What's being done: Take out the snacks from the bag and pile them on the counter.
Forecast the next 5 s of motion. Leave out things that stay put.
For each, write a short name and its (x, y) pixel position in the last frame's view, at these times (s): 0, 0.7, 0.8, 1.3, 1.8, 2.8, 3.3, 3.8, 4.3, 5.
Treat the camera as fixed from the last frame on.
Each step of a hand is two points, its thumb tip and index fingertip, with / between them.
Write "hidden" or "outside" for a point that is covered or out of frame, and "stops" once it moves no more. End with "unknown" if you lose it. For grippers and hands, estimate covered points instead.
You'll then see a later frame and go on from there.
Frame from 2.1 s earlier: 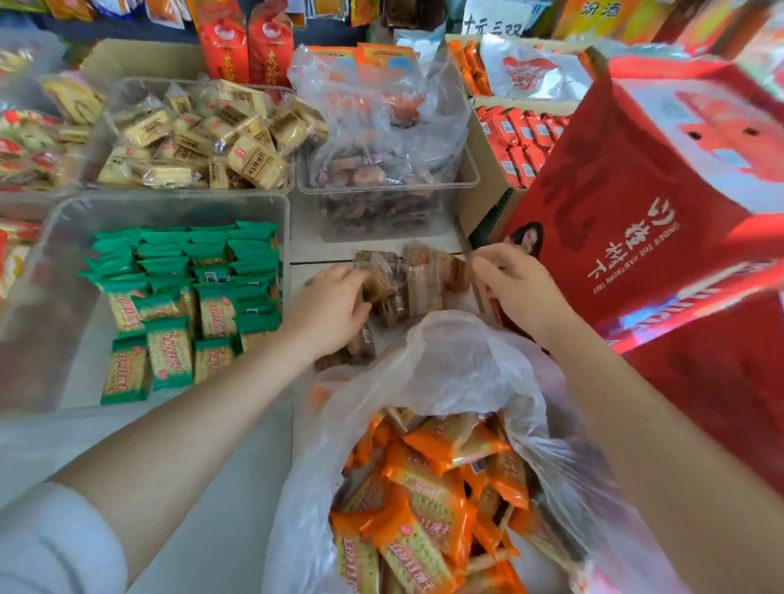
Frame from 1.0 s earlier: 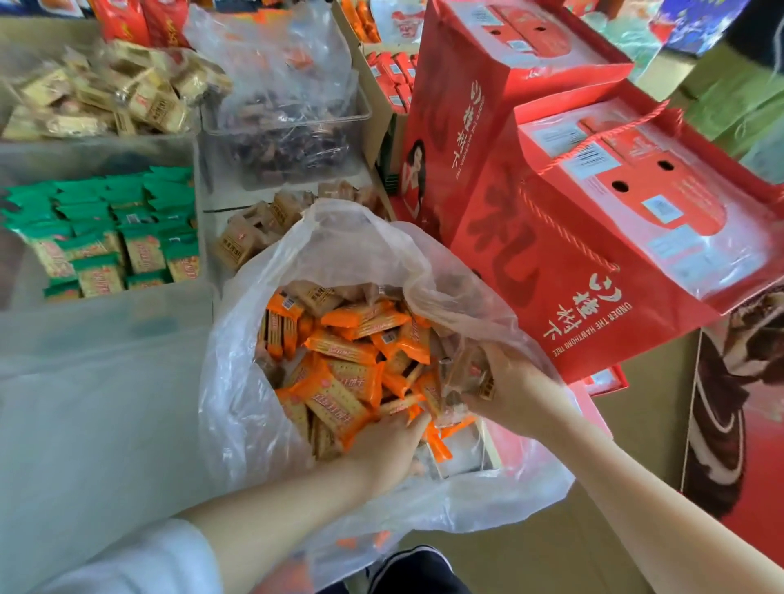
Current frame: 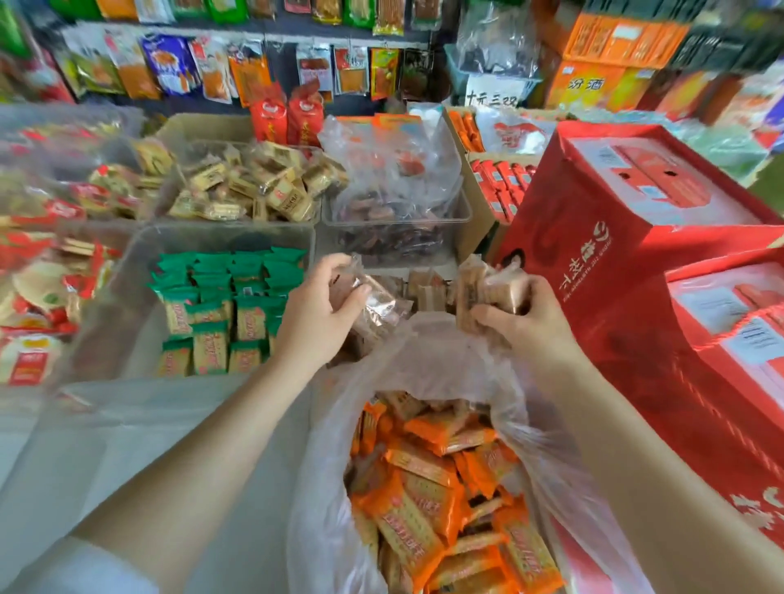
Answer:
translucent white plastic bag: (447, 465) (447, 465) (447, 465) (447, 465) (461, 497) (455, 508) (476, 539) (474, 522) (480, 526) (473, 506)
handful of brown snack packets: (492, 291) (392, 287) (394, 287) (425, 297) stops
brown snack packet in clear wrap: (371, 306) (345, 311) (350, 313) hidden hidden hidden hidden hidden hidden hidden
handful of brown snack packets: hidden hidden hidden hidden hidden hidden hidden hidden (497, 490) (509, 384)
left hand: (368, 284)/(353, 253) (353, 321)/(351, 311) (354, 317)/(359, 311) (405, 439)/(406, 444) (320, 502)/(327, 452) (389, 372)/(398, 364) (412, 425)/(403, 445) (414, 388)/(416, 413) (459, 409)/(489, 387) (465, 421)/(474, 411)
right hand: (473, 310)/(499, 284) (374, 307)/(392, 262) (377, 296)/(401, 254) (436, 444)/(420, 435) (462, 515)/(424, 468) (474, 403)/(485, 327) (526, 491)/(495, 473) (532, 405)/(535, 380) (516, 544)/(523, 486) (518, 382)/(524, 371)

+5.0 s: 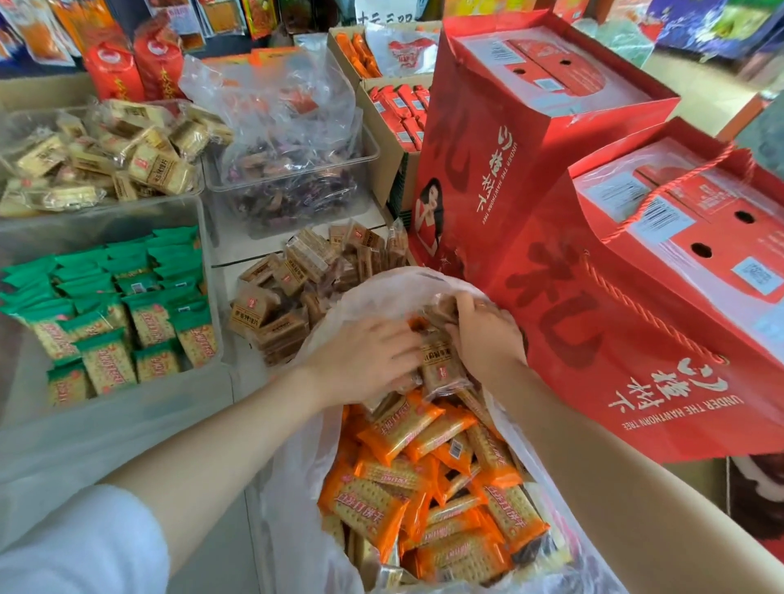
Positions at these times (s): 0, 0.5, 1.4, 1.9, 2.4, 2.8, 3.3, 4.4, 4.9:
translucent white plastic bag: (435, 447) (435, 447) (435, 447) (435, 447) (435, 447) (435, 447) (435, 447) (435, 447) (452, 444)
brown snack packet in clear wrap: (410, 349) (368, 341) (295, 253) (242, 250) hidden hidden hidden hidden hidden
handful of brown snack packets: (447, 321) (438, 360) (344, 210) (355, 248) (378, 260) (378, 260) (378, 260) hidden hidden
brown snack packet in clear wrap: hidden (373, 388) (373, 388) (373, 388) (379, 388) (391, 388) (426, 429) (280, 291) (283, 302)
brown snack packet in clear wrap: hidden hidden hidden hidden hidden hidden (486, 391) (356, 268) (367, 279)
left hand: (407, 370)/(415, 357) (371, 333)/(373, 319) (283, 247)/(271, 242) (291, 291)/(305, 289) (354, 391)/(383, 361) (401, 411)/(404, 348) (441, 460)/(435, 390) (294, 304)/(267, 263) (357, 309)/(357, 274)
right hand: (454, 317)/(459, 304) (419, 358)/(456, 331) (318, 234)/(345, 209) (339, 240)/(382, 215) (456, 375)/(443, 352) (487, 362)/(466, 327) (523, 462)/(496, 446) (365, 273)/(367, 269) (445, 347)/(439, 318)

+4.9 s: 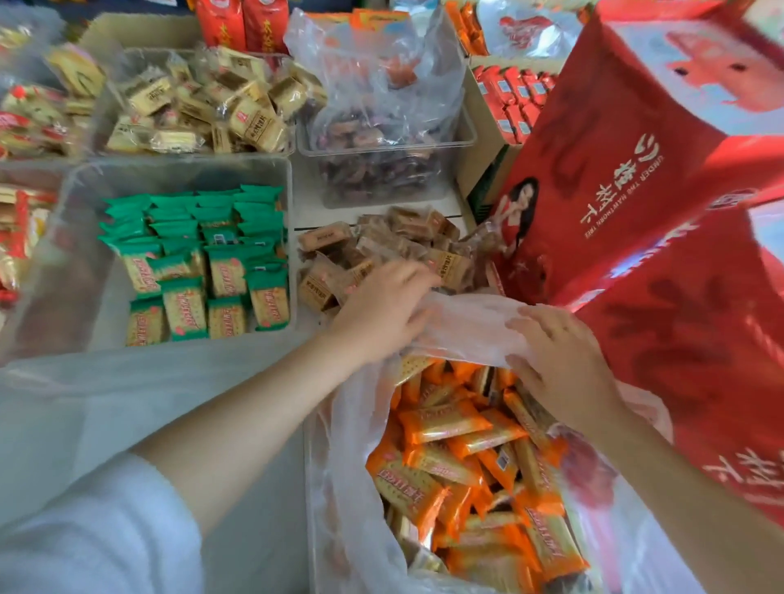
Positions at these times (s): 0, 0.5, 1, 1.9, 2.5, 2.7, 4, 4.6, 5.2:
translucent white plastic bag: (490, 453) (485, 509) (497, 543) (477, 530) (477, 530) (477, 530) (475, 473) (476, 539) (484, 514)
brown snack packet in clear wrap: hidden hidden hidden hidden (368, 417) (369, 405) (377, 339) stops
left hand: (437, 305)/(442, 268) (426, 410)/(429, 410) (475, 392)/(453, 335) (384, 481)/(403, 460) (351, 448)/(355, 439) (355, 441)/(360, 432) (454, 415)/(475, 319) (481, 395)/(490, 385) (458, 383)/(443, 379)
right hand: (516, 360)/(516, 329) (530, 475)/(515, 475) (575, 350)/(562, 368) (426, 500)/(431, 408) (463, 458)/(452, 406) (389, 514)/(380, 435) (468, 366)/(490, 312) (540, 425)/(536, 435) (578, 482)/(553, 428)

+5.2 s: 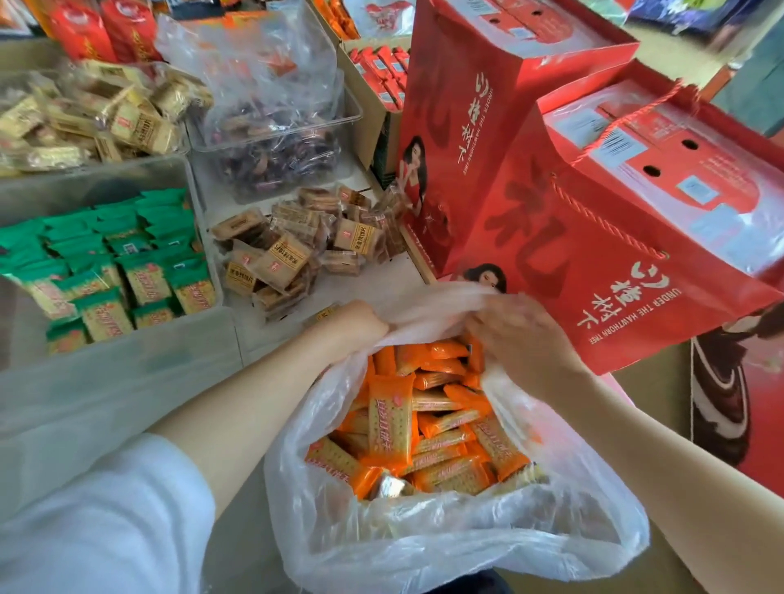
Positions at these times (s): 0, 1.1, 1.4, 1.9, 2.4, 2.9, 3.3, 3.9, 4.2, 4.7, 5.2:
translucent white plastic bag: (441, 435) (411, 416) stops
orange cracker packet: (390, 419) (404, 431) (435, 357) (422, 358) (438, 214) (410, 282) (406, 273) (406, 273) (406, 273) (406, 273) hidden
orange cracker packet: hidden hidden (328, 383) (364, 358) (386, 264) (379, 276) (380, 291) (375, 290) (373, 289) (369, 287) hidden
handful of orange cracker packets: hidden hidden hidden hidden hidden hidden hidden (429, 362) (419, 368) (470, 367) (385, 235)
handful of orange cracker packets: hidden hidden hidden hidden hidden hidden hidden (375, 355) (365, 355) (377, 352) (324, 249)
left hand: (388, 322)/(377, 325) (361, 382)/(362, 364) (338, 390)/(311, 327) (363, 375)/(349, 347) (389, 272)/(385, 267) (374, 288)/(369, 257) (374, 290)/(385, 278) (378, 354)/(358, 311) (373, 362)/(346, 333) (384, 360)/(360, 324) (335, 269)/(314, 219)
right hand: (503, 376)/(477, 341) (408, 415)/(404, 389) (414, 333)/(406, 316) (420, 365)/(404, 340) (441, 233)/(440, 209) (413, 280)/(415, 274) (418, 330)/(406, 328) (431, 415)/(433, 322) (422, 394)/(417, 316) (460, 417)/(449, 327) (386, 272)/(403, 216)

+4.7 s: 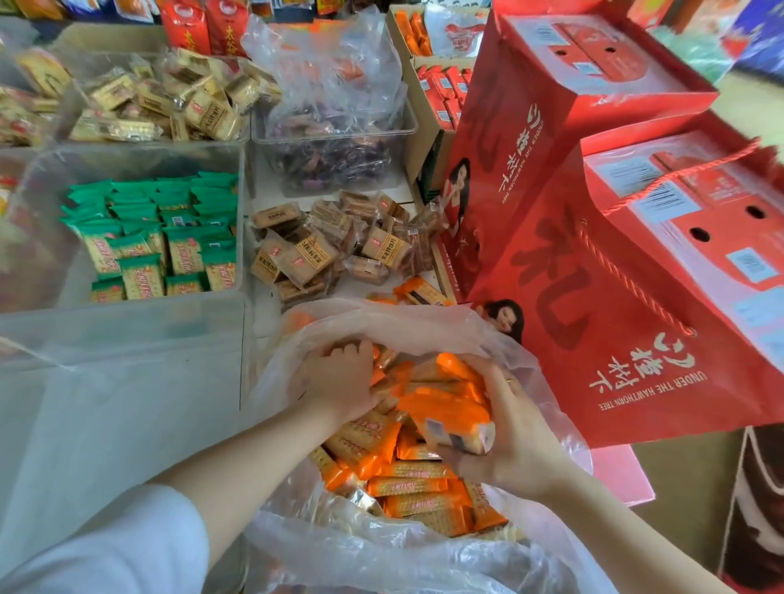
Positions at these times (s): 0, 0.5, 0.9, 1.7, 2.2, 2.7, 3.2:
translucent white plastic bag: (416, 453) (416, 453) (416, 453) (400, 472) (412, 488) (413, 481) (430, 465)
handful of orange cracker packets: (447, 404) (406, 251) (410, 279) (411, 300) stops
handful of orange cracker packets: (377, 365) (335, 256) (368, 271) (347, 298) stops
left hand: (382, 375)/(367, 334) (340, 276)/(331, 223) (352, 293)/(364, 254) (363, 398)/(346, 362) (356, 380)/(358, 396) (349, 375)/(346, 331) (314, 505)/(316, 486)
right hand: (434, 454)/(445, 356) (402, 287)/(431, 235) (407, 321)/(421, 256) (467, 390)/(459, 358) (475, 400)/(474, 375) (433, 439)/(413, 394) (345, 520)/(361, 469)

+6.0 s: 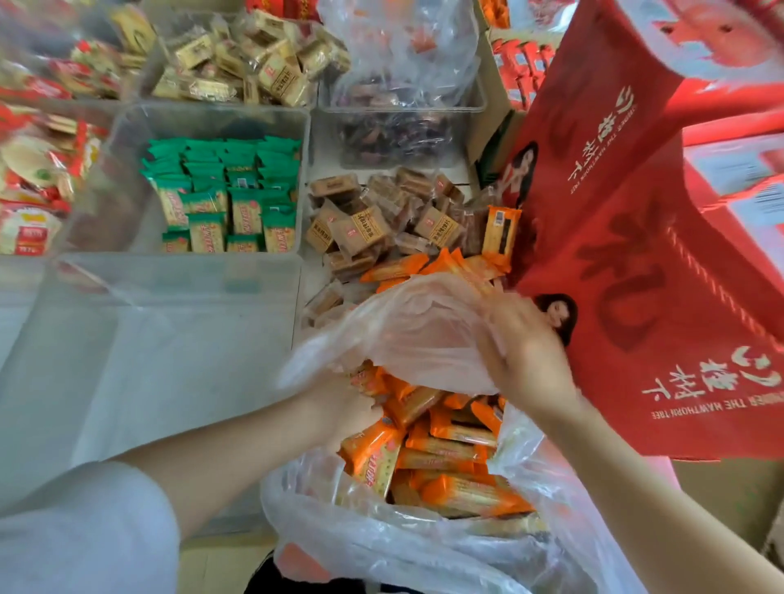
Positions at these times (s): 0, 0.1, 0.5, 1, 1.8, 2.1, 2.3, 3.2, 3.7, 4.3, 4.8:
translucent white plastic bag: (447, 441) (433, 432) stops
handful of orange cracker packets: hidden (389, 435) (387, 446) (386, 448) (338, 277) (371, 270) (388, 290) (392, 284) stops
handful of orange cracker packets: hidden hidden (459, 421) (453, 424) (417, 420) (457, 269) (446, 227) (438, 260) (454, 256) (453, 272) (446, 278)
brown snack packet in clear wrap: (323, 301) (323, 301) (323, 301) (323, 301) hidden hidden hidden hidden (345, 272) (380, 177) (381, 184)
right hand: (479, 315)/(469, 306) (463, 403)/(460, 395) (458, 456)/(469, 372) (463, 496)/(474, 422) (419, 463)/(442, 405) (445, 298)/(481, 249) (445, 244)/(471, 210) (344, 291)/(326, 270) (409, 307)/(415, 292) (462, 254)/(502, 256) (462, 250)/(480, 246)

